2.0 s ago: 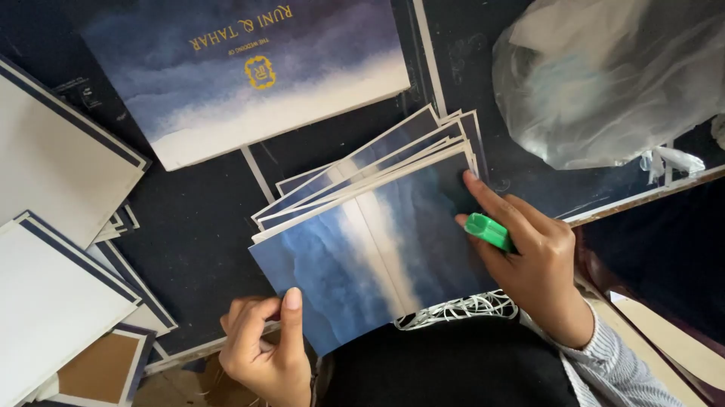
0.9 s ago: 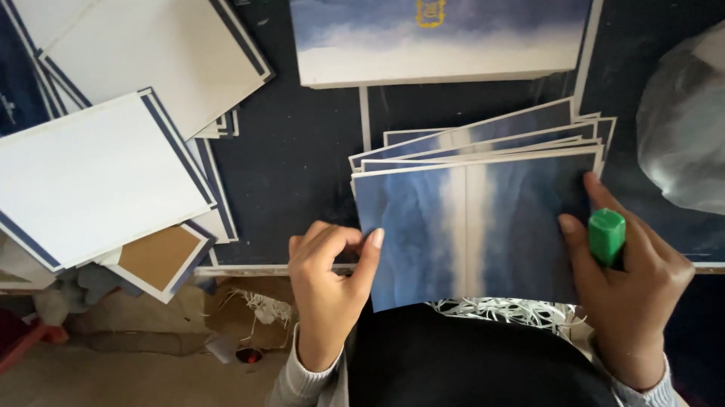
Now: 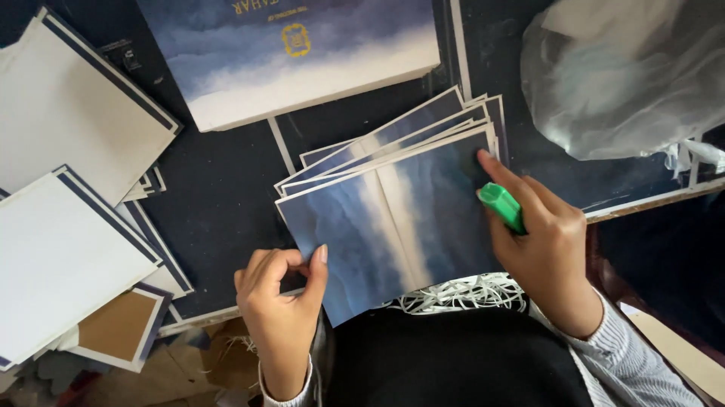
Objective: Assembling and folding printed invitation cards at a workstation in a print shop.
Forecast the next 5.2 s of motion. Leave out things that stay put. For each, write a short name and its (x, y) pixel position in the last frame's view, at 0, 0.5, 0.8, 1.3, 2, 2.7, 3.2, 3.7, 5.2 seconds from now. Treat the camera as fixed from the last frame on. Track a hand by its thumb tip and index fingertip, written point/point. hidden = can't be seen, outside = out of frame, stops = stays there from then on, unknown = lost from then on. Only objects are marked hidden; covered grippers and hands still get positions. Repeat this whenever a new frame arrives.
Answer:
green plastic folding tool: (502, 207) (504, 198) (517, 145) (560, 211) (535, 209) (481, 159) (437, 181) hidden hidden
blue and white gatefold invitation card: (392, 224) (395, 229) (416, 196) (390, 216) (383, 212) (392, 220) (387, 217) (391, 242) (420, 202)
left hand: (320, 248)/(309, 275) (325, 251)/(311, 267) (324, 240)/(308, 268) (353, 259)/(299, 249) (342, 261)/(291, 262) (352, 269)/(290, 278) (342, 282)/(316, 285) (334, 311)/(292, 306) (441, 287)/(410, 256)
right hand: (492, 194)/(484, 157) (493, 194)/(490, 153) (501, 150)/(508, 119) (503, 216)/(509, 182) (496, 230)/(503, 237) (491, 161)/(470, 150) (446, 186)/(426, 179) unknown

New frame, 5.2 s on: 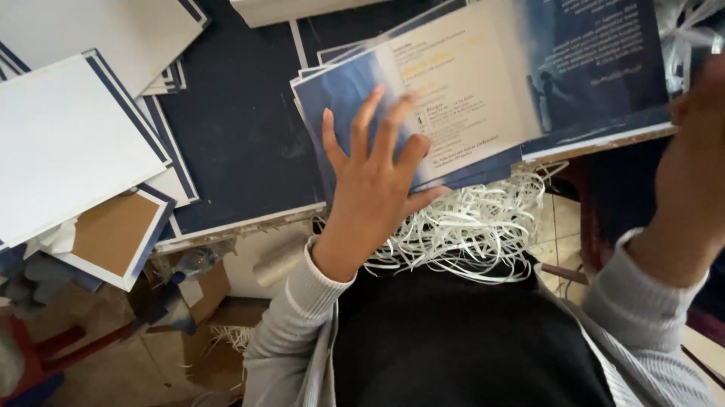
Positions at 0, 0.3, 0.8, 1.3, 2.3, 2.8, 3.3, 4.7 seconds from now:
green plastic folding tool: hidden (463, 77) (377, 63) (666, 97) (409, 125) (484, 91) (444, 132) (374, 233)
blue and white gatefold invitation card: (436, 107) (432, 108) (396, 120) (408, 114) (423, 131) (410, 110) hidden hidden
blue and white gatefold invitation card: (66, 145) (66, 145) (66, 145) (66, 145) (66, 145) (66, 145) (66, 145) (439, 37)
navy invitation cover with brown cardboard back: outside outside outside outside outside (381, 1) (424, 112) (509, 147)
left hand: (455, 189)/(426, 148) (464, 204)/(436, 141) (336, 221)/(259, 192) (345, 195)/(303, 157) outside unknown
right hand: (720, 79)/(667, 120) (471, 106)/(491, 48) (394, 102)/(381, 74) (653, 125)/(656, 109) (414, 142)/(405, 129) (500, 69)/(468, 69) (439, 132)/(443, 101) (397, 179)/(391, 194)

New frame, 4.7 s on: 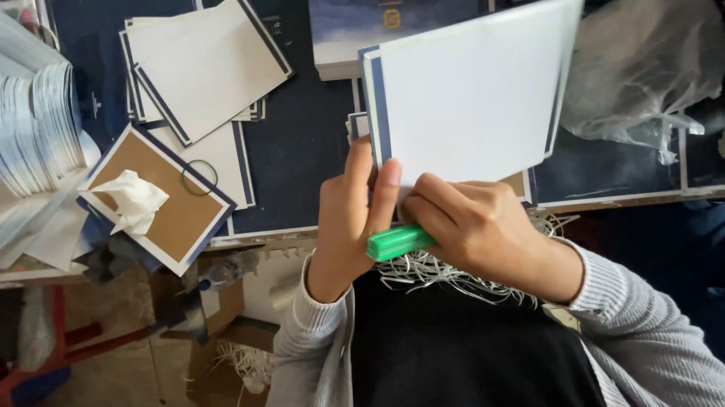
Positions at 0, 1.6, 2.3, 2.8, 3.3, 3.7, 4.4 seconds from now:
green plastic folding tool: (402, 241) (617, 224) (707, 111) (683, 177) (666, 223) (548, 193) (533, 162)
blue and white gatefold invitation card: (467, 104) (444, 156) (481, 195) (479, 190) (478, 186) (441, 165) (439, 151)
navy invitation cover with brown cardboard back: (512, 185) (512, 185) (512, 185) (445, 152) (433, 150) stops
left hand: (396, 172)/(395, 140) (467, 227)/(476, 232) (433, 162)/(448, 68) (418, 166)/(454, 127) (344, 207)/(373, 199) (370, 187)/(353, 202) (368, 174)/(360, 192)
right hand: (425, 202)/(419, 212) (546, 246)/(544, 222) (720, 128)/(618, 82) unknown

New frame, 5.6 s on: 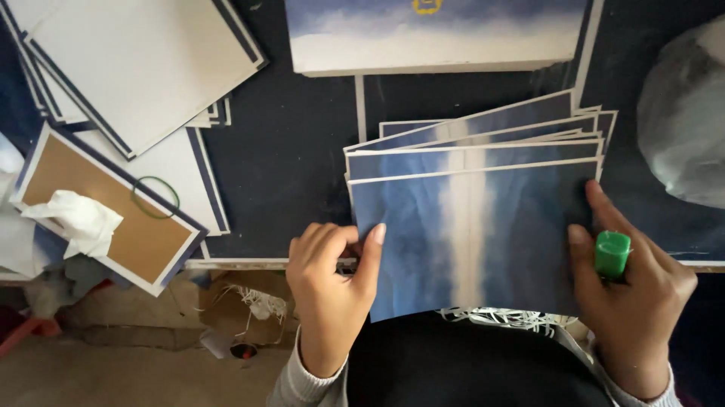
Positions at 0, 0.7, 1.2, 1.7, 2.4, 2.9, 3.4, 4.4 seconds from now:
green plastic folding tool: (612, 254) (597, 248) (593, 236) (667, 263) (650, 252) (623, 276) (539, 270) (399, 261)
blue and white gatefold invitation card: (472, 240) (464, 237) (470, 235) (470, 241) (461, 231) (452, 218) (455, 228) (464, 243)
left hand: (379, 227)/(364, 254) (386, 225)/(361, 257) (387, 228)/(362, 256) (381, 222)/(353, 251) (404, 259)/(347, 236) (406, 262)/(344, 242) (404, 271)/(347, 268) (386, 308)/(363, 286)
right hand: (581, 224)/(596, 193) (577, 227)/(592, 188) (579, 230)/(592, 186) (593, 258)/(595, 224) (565, 272)/(600, 247) (597, 289)/(641, 236) unknown

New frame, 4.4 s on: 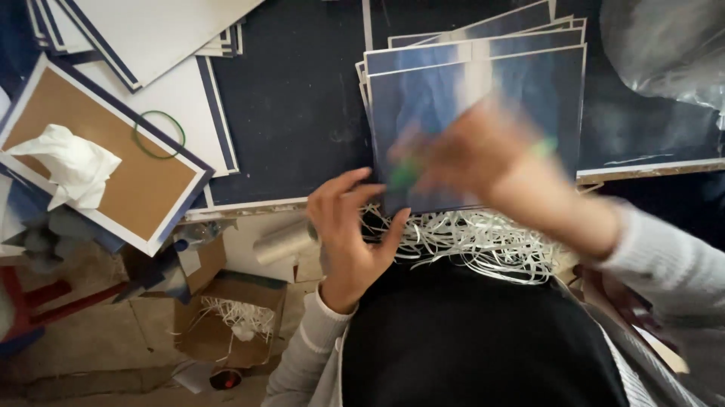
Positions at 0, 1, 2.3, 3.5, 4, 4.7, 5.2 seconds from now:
green plastic folding tool: (413, 170) (566, 172) (596, 67) outside (438, 114) (675, 136) (484, 114)
blue and white gatefold invitation card: (476, 130) (493, 153) (506, 118) (514, 118) (533, 118) (535, 121) hidden
navy invitation cover with brown cardboard back: outside outside outside outside outside outside (486, 125)
left hand: (408, 209)/(384, 189) (472, 222)/(438, 125) (402, 185)/(370, 165) (468, 225)/(445, 118) unknown
right hand: (435, 144)/(446, 141) (540, 200)/(559, 129) (620, 124)/(651, 73) outside (452, 135)/(442, 90) (715, 140)/(707, 164) (503, 136)/(489, 95)

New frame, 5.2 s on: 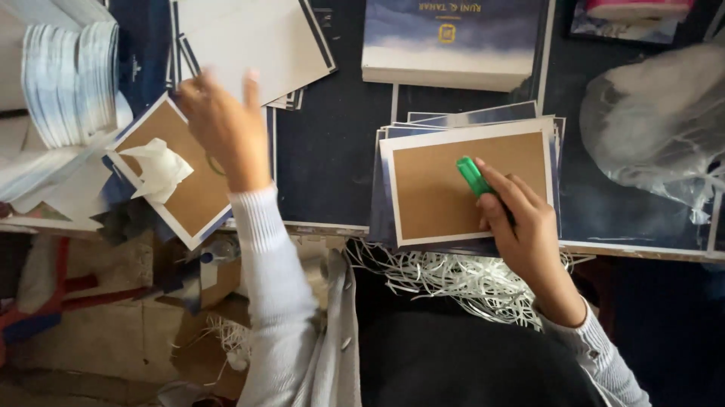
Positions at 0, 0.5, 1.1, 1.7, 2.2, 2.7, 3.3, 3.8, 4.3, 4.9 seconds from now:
green plastic folding tool: (473, 177) (523, 193) (445, 251) (614, 250) (550, 298) (581, 298) (572, 234) outside (712, 246) (575, 204)
blue and white gatefold invitation card: (255, 47) (261, 56) (533, 152) (505, 197) (152, 121) (400, 182) (417, 325) (602, 199) (476, 259) (458, 201)
navy invitation cover with brown cardboard back: (470, 184) (414, 169) (414, 169) (414, 169) (414, 169) (414, 169) (414, 169) (431, 187) (453, 167) (453, 167)
left hand: (249, 72)/(211, 70) (223, 86)/(200, 88) (436, 208)/(444, 208) (417, 263)/(421, 230) (129, 202)/(95, 221) (427, 258)/(437, 270) (413, 329)/(389, 325) (461, 224)/(447, 211) (366, 211)/(410, 205) (386, 198)/(371, 213)
right hand: (487, 196)/(478, 164) (473, 221)/(527, 165) (445, 246)/(460, 236) (547, 281)/(575, 269) (525, 319)/(544, 319) (560, 352)/(535, 284) (545, 227)/(504, 222) (698, 282)/(702, 277) (624, 234)/(667, 220) (533, 191)/(564, 173)

